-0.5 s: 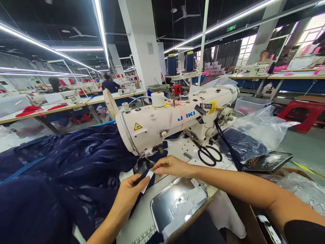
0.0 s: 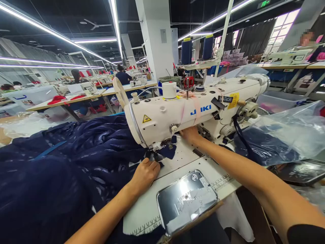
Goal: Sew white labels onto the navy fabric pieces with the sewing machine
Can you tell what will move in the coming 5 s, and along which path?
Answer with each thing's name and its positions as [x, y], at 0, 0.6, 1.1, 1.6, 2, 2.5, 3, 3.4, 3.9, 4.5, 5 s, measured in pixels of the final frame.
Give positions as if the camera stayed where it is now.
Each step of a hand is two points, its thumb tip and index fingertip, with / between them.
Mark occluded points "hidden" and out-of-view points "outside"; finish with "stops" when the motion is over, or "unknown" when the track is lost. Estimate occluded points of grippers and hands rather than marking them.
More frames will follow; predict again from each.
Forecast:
white label: [153, 172] [152, 171] [150, 167] [151, 165] [152, 165] [150, 161] [148, 159] [148, 157] [149, 156] [148, 156] [151, 154]
navy fabric piece: [155, 159] [161, 159] [155, 162] [157, 163] [156, 164] [154, 168] [158, 163] [159, 161] [159, 160] [156, 159] [154, 158]
left hand: [157, 165]/[158, 168] [151, 175]/[151, 179] [149, 175]/[149, 181] [153, 173]/[155, 170] [153, 173]/[154, 175] [149, 182]/[149, 184] [156, 169]/[159, 172] [156, 168]/[159, 170] [156, 164]/[159, 167] [149, 170]/[155, 166] [149, 164]/[151, 160]

